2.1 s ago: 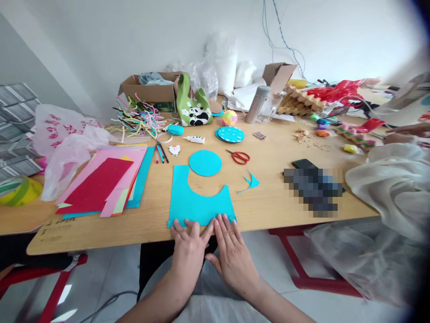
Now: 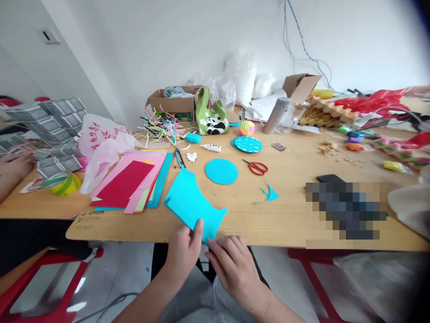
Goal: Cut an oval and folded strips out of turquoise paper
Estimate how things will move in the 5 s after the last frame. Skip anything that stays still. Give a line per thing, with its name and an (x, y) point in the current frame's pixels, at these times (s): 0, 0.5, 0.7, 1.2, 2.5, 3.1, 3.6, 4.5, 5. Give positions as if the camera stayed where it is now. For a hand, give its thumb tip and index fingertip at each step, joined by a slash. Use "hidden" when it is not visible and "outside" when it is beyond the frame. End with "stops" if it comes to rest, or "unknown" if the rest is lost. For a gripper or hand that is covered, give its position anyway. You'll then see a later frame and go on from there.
turquoise paper sheet with a round cutout: (193, 205) (217, 213) (216, 217) stops
left hand: (201, 221)/(198, 241) (196, 221)/(204, 208) (199, 229)/(206, 216) (202, 238)/(207, 233) (180, 218)/(181, 220) (180, 219)/(180, 221) (179, 220)/(181, 220) (176, 222)/(178, 222) (176, 222)/(178, 223)
right hand: (213, 255)/(207, 244) (237, 240)/(242, 225) (234, 241)/(223, 230) (229, 247)/(222, 237) (234, 226)/(241, 235) (236, 229)/(245, 240) stops

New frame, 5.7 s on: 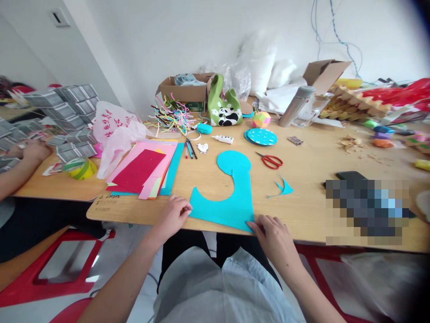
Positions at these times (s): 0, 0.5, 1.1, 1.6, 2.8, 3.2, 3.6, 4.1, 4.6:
left hand: (188, 210)/(192, 211) (192, 220)/(199, 220) (212, 241)/(223, 218) (211, 242)/(228, 219) (209, 239)/(224, 219) (207, 237)/(224, 219) (215, 238)/(222, 214) (197, 232)/(198, 213) (190, 233)/(195, 213)
right hand: (249, 222)/(258, 232) (248, 222)/(258, 231) (248, 222)/(258, 231) (235, 230)/(237, 216) (218, 249)/(224, 221) (243, 258)/(255, 226) (220, 255)/(227, 219) (233, 249)/(236, 223) (225, 233)/(223, 218)

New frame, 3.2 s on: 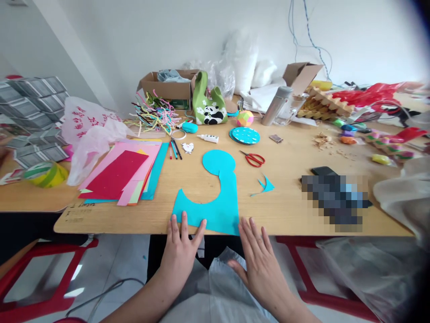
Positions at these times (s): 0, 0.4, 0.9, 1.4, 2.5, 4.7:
turquoise paper sheet with a round cutout: (214, 211) (212, 206) (214, 205) (214, 206) (214, 208) (197, 147)
left hand: (193, 239)/(208, 221) (201, 240)/(207, 216) (182, 236)/(183, 216) (175, 237)/(179, 217) (201, 211)/(199, 222) (159, 167)/(169, 163)
right hand: (228, 258)/(238, 226) (204, 258)/(211, 221) (218, 250)/(221, 224) (210, 234)/(207, 220) (206, 226)/(203, 218) (229, 160)/(251, 126)

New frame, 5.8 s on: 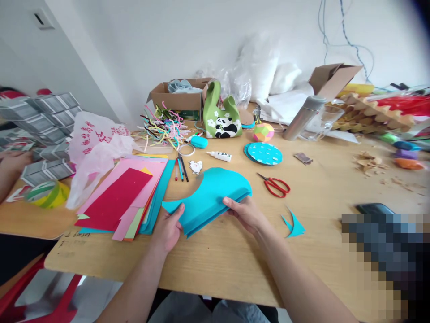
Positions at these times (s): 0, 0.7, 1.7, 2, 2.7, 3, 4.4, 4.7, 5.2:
turquoise paper sheet with a round cutout: (207, 197) (205, 197) (203, 195) (207, 202) (196, 224) stops
left hand: (185, 204)/(184, 203) (179, 199)/(180, 196) (181, 202)/(181, 196) (156, 196)/(186, 197) (173, 202)/(168, 194) (171, 203)/(166, 195) (165, 201)/(156, 187) (167, 201)/(160, 190) (167, 202)/(164, 202)
right hand: (223, 198)/(221, 188) (226, 202)/(223, 193) (227, 197)/(228, 197) (232, 199)/(232, 196) (221, 216)/(220, 216) (220, 213)/(220, 213) (219, 210)/(223, 213) (219, 211)/(223, 212) (218, 210)/(219, 206)

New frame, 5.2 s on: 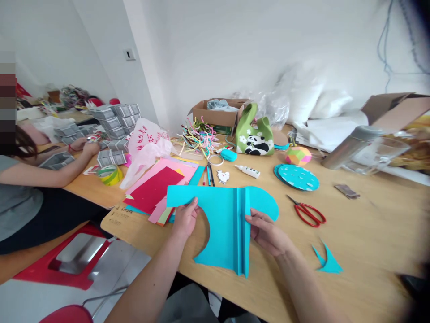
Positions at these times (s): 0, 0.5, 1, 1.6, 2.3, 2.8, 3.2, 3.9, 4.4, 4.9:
turquoise paper sheet with a round cutout: (220, 223) (220, 232) (221, 234) (233, 247) (225, 245) (224, 241) (224, 241) (231, 235) (217, 218) (228, 239)
left hand: (200, 198)/(195, 198) (210, 208)/(199, 210) (215, 202)/(208, 201) (223, 268)/(223, 253) (212, 269)/(217, 270) (206, 259)/(215, 264) (210, 270)/(217, 270) (211, 260)/(215, 261) (205, 225)/(200, 225) (224, 264)/(219, 257)
right hand: (245, 217)/(245, 214) (250, 228)/(253, 230) (249, 247)/(246, 249) (250, 279)/(244, 280) (248, 266)/(243, 259) (244, 253)/(246, 255) (250, 254)/(248, 251) (254, 228)/(253, 229) (204, 270)/(210, 249) (256, 294)/(239, 276)

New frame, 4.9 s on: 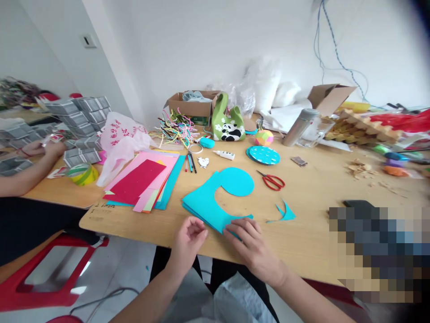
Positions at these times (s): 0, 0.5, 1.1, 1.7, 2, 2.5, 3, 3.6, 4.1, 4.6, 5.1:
turquoise paper sheet with a round cutout: (210, 208) (219, 216) (222, 221) (222, 224) (223, 224) (222, 223) (221, 222) stops
left hand: (207, 229)/(204, 225) (203, 231)/(210, 225) (215, 237)/(218, 234) (193, 231)/(200, 231) (195, 229)/(199, 231) (197, 223)/(194, 227) (198, 221)/(192, 224) stops
right hand: (233, 243)/(221, 234) (252, 246)/(240, 240) (244, 252)/(234, 241) (247, 255)/(239, 247) (248, 252)/(243, 248) (246, 237)/(250, 247) (254, 235)/(259, 241) (255, 232)/(262, 241) (255, 234)/(263, 243) (257, 232)/(271, 247) (260, 238)/(271, 248)

